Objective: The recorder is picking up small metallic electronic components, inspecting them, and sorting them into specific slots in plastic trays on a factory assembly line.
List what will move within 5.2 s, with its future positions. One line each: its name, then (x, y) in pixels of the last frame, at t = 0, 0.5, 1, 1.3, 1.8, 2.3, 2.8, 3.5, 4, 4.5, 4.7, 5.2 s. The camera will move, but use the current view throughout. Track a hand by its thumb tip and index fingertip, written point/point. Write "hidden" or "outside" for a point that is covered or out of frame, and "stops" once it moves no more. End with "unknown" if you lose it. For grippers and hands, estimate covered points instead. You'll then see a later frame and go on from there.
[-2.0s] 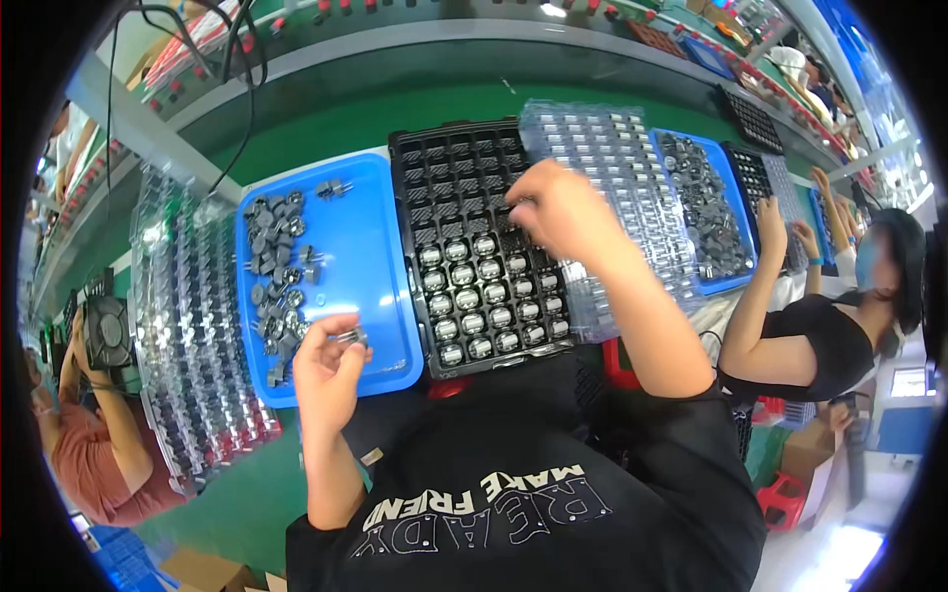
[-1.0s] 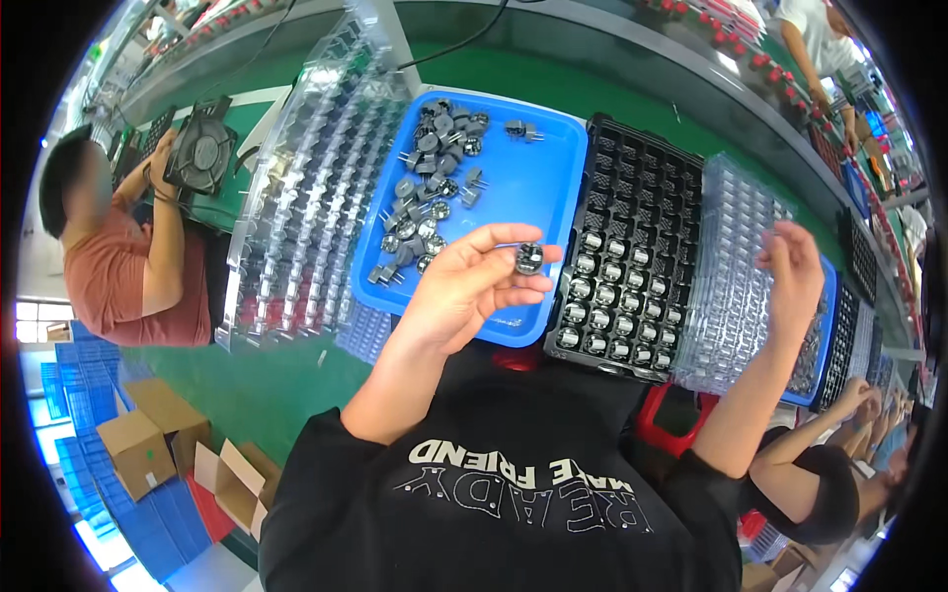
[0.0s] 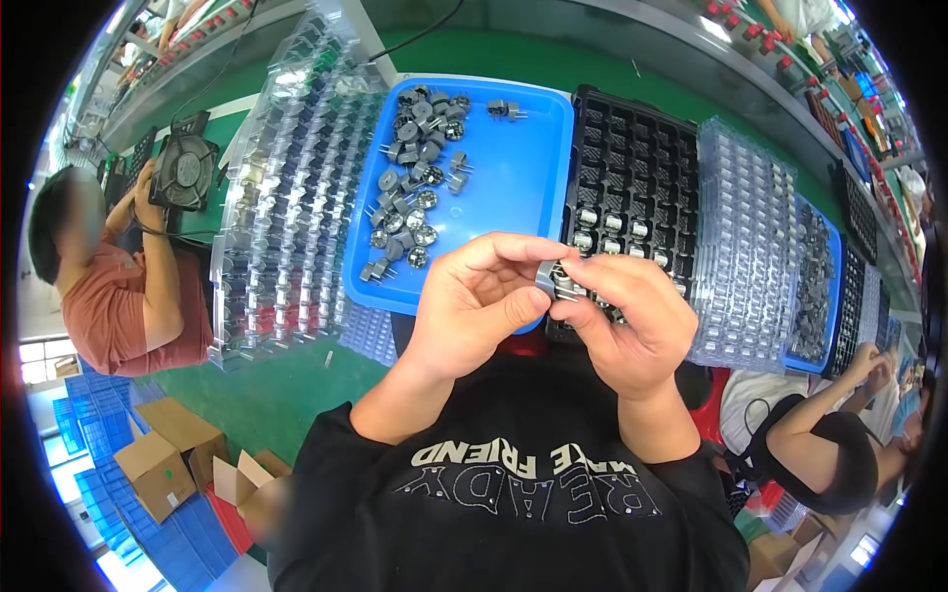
grey two-pin plug component: (554, 278) (671, 243) (680, 234) (665, 237) stops
grey two-pin plug component: hidden hidden (414, 261) (427, 264) (492, 256) (571, 263) (563, 286) (560, 287) (651, 243) (658, 243) (661, 243) (667, 242)
grey two-pin plug component: hidden hidden hidden hidden hidden hidden hidden hidden hidden (462, 174) (454, 183) (460, 212)
small silver metal cylinder: hidden hidden hidden hidden hidden (603, 269) (584, 287) (577, 286) hidden hidden hidden hidden
left hand: (546, 300)/(553, 248) (435, 275)/(431, 239) (427, 271)/(427, 244) (446, 275)/(444, 245) (481, 259)/(491, 232) (564, 270)/(572, 240) (541, 290)/(556, 257) (553, 303)/(557, 253) (485, 218)/(487, 173) (456, 189)/(461, 163) (448, 196)/(461, 177) (473, 223)/(473, 205)
right hand: (549, 306)/(576, 271) (670, 249)/(674, 246) (684, 233)/(688, 224) (769, 228)/(782, 236) (784, 226)/(786, 219) (601, 287)/(613, 256) (571, 309)/(600, 275) (560, 311)/(585, 276) (668, 256)/(672, 253) (709, 214)/(715, 201) (767, 180)/(779, 188) (774, 194)/(776, 190)

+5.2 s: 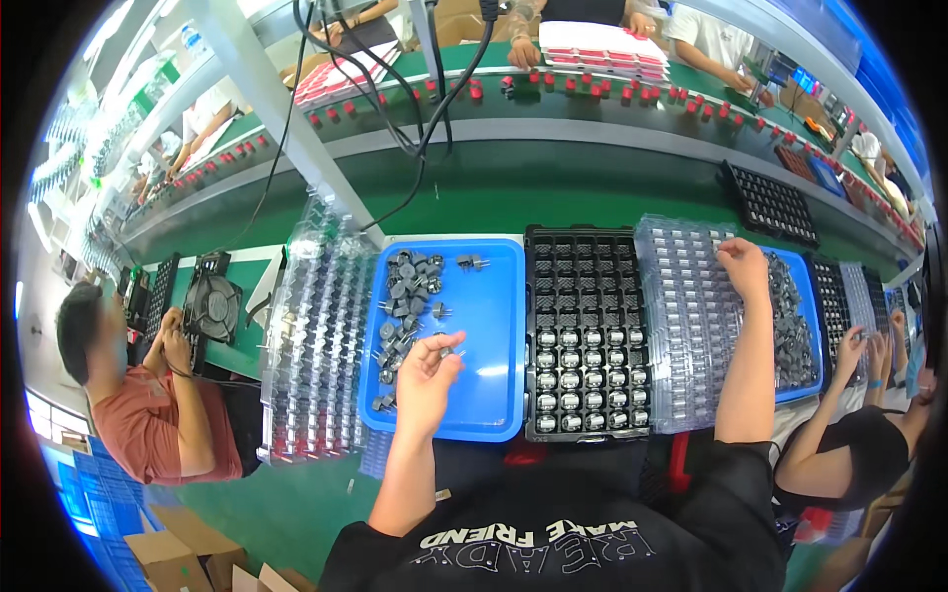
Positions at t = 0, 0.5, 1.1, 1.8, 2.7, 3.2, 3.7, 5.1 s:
grey two-pin plug component: (446, 351) (455, 359) (498, 390) (497, 387) (580, 336) (612, 314) stops
grey two-pin plug component: hidden hidden hidden hidden (411, 331) (420, 337) (437, 347) (525, 413)
left hand: (456, 358)/(455, 344) (452, 366)/(461, 338) (482, 393)/(499, 365) (498, 400)/(495, 369) (413, 331)/(405, 325) (424, 339)/(409, 338) (442, 361)/(433, 331) (513, 422)/(507, 387)
right hand: (722, 255)/(724, 250) (705, 231)/(709, 225) (506, 404)/(515, 377) (511, 401)/(518, 387) (613, 315)/(613, 313) (710, 233)/(725, 232) (720, 247)/(718, 240) (521, 426)/(539, 398)

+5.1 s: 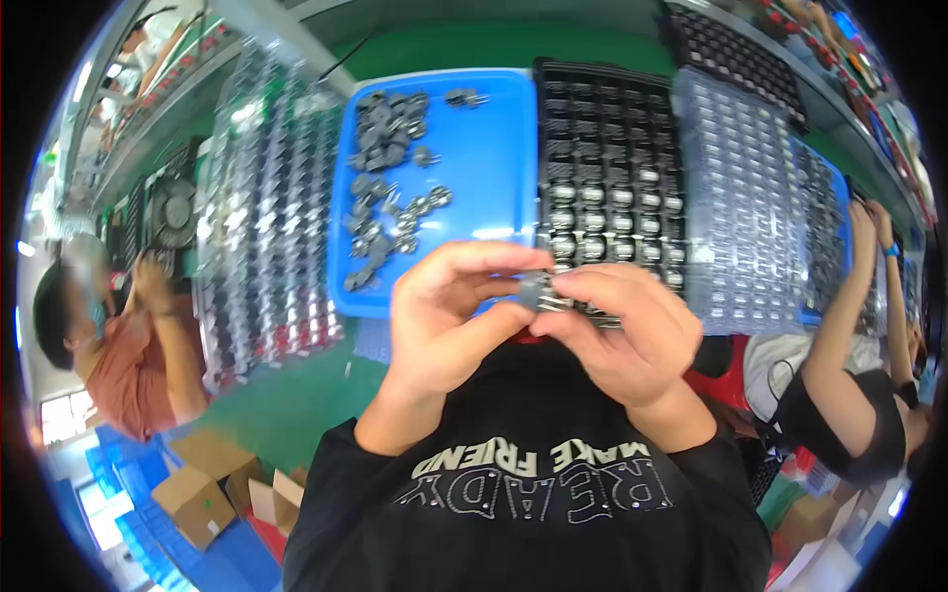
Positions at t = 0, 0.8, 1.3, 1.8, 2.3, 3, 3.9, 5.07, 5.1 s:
grey two-pin plug component: (535, 290) (626, 218) (672, 180) stops
grey two-pin plug component: hidden hidden (427, 203) (439, 226) (522, 252) (536, 276) (542, 313) hidden hidden
left hand: (522, 309)/(515, 258) (434, 217)/(435, 184) (436, 211)/(427, 184) (430, 226)/(433, 184) (496, 256)/(516, 213) (516, 295)/(525, 243) (552, 335)/(544, 284) (682, 544)/(686, 548) (673, 519)/(680, 524)
right hand: (535, 316)/(563, 277) (674, 184)/(673, 180) (751, 108)/(769, 116) (766, 118)/(765, 109) (718, 171)/(705, 155) (535, 300)/(548, 267) (574, 322)/(581, 294) (689, 230)/(684, 228) (685, 231)/(680, 229)

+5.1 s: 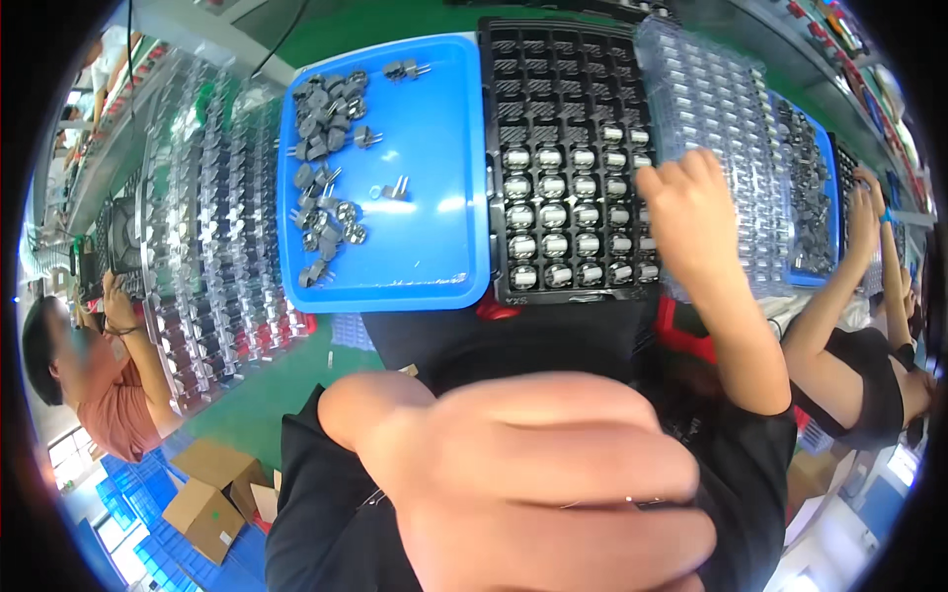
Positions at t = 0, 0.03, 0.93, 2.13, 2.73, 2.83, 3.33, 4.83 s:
grey two-pin plug component: hidden hidden (377, 204) (443, 259) (473, 271) (483, 269) hidden hidden
left hand: (649, 578)/(657, 576) (641, 545)/(651, 548) (381, 210)/(385, 190) (428, 254)/(457, 211) (469, 287)/(465, 248) (480, 285)/(472, 245) (360, 214)/(349, 190) (350, 200)/(384, 166)
right hand: (662, 190)/(656, 188) (657, 191)/(652, 189) (753, 72)/(753, 73) (467, 281)/(472, 237) (488, 288)/(505, 263) (500, 283)/(513, 261) (584, 136)/(581, 130) (763, 89)/(761, 92)

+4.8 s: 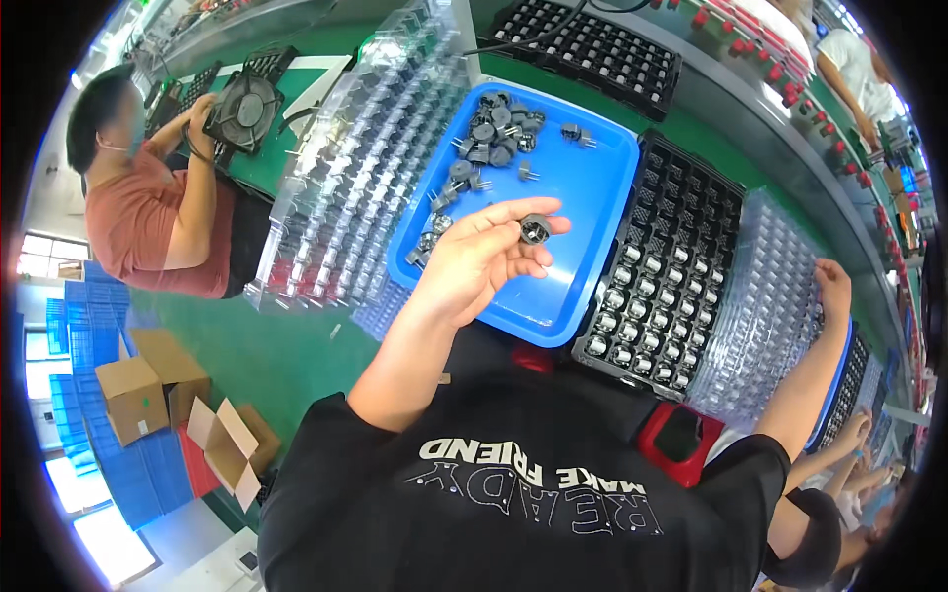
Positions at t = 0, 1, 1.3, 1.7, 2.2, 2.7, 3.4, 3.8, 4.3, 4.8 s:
grey two-pin plug component: (535, 229) (616, 302) (614, 308) (605, 311) (608, 300) (676, 237) (662, 243) stops
grey two-pin plug component: hidden hidden hidden hidden hidden (485, 210) (492, 241) (504, 233) (587, 288) (599, 294)
small silver metal cylinder: hidden hidden hidden hidden hidden hidden hidden hidden (666, 301) (607, 301)
left hand: (515, 218)/(548, 207) (597, 314)/(611, 250) (598, 322)/(609, 255) (593, 326)/(604, 264) (587, 313)/(598, 264) (485, 222)/(487, 200) (484, 257)/(492, 233) (507, 254)/(517, 214) (563, 287)/(577, 267) (582, 305)/(591, 258)
right hand: (816, 269)/(814, 271) (585, 336)/(630, 301) (586, 339)/(629, 305) (579, 345)/(617, 307) (616, 310)/(624, 301) (683, 248)/(689, 222) (810, 268)/(815, 267) (815, 275)/(816, 266) (666, 310)/(683, 281) (582, 320)/(619, 294)

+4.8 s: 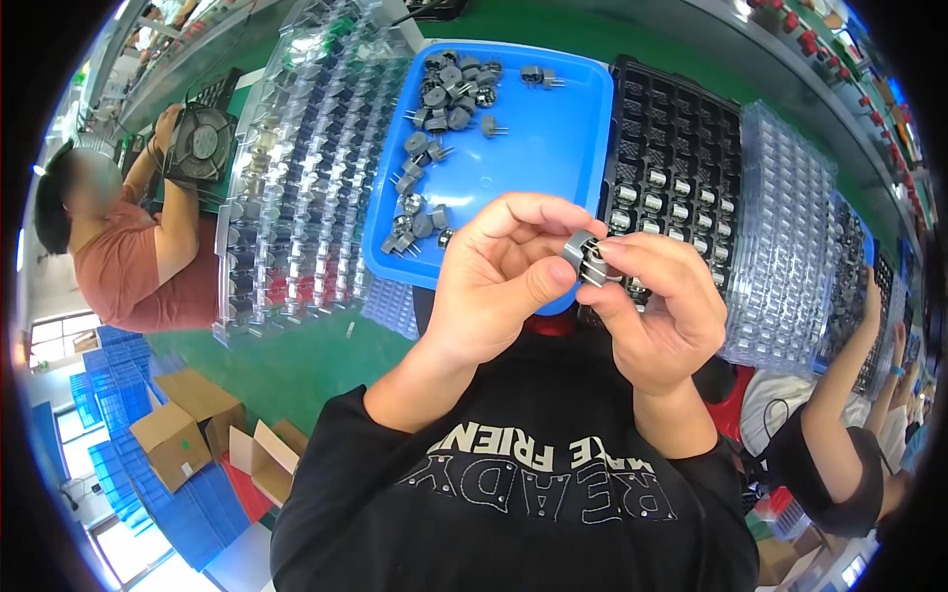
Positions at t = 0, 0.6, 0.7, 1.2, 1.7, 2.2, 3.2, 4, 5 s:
grey two-pin plug component: (584, 255) (589, 252) (588, 240) (613, 197) (628, 170) stops
grey two-pin plug component: hidden hidden hidden hidden hidden (495, 183) (584, 257) (589, 255) (614, 141)
small silver metal cylinder: (598, 259) (595, 249) (592, 234) hidden hidden hidden hidden hidden hidden
left hand: (567, 271)/(570, 211) (585, 278)/(577, 223) (584, 263)/(575, 209) (449, 167)/(444, 134) (489, 187)/(495, 172) (499, 185)/(497, 162) (576, 271)/(590, 221) (548, 287)/(543, 224) (444, 214)/(432, 160)
right hand: (573, 286)/(610, 249) (595, 273)/(616, 253) (597, 261)/(610, 249) (622, 165)/(622, 160) (819, 196)/(835, 201) (825, 208)/(824, 208) (587, 282)/(609, 246) (613, 262)/(625, 258) (812, 308)/(828, 298)

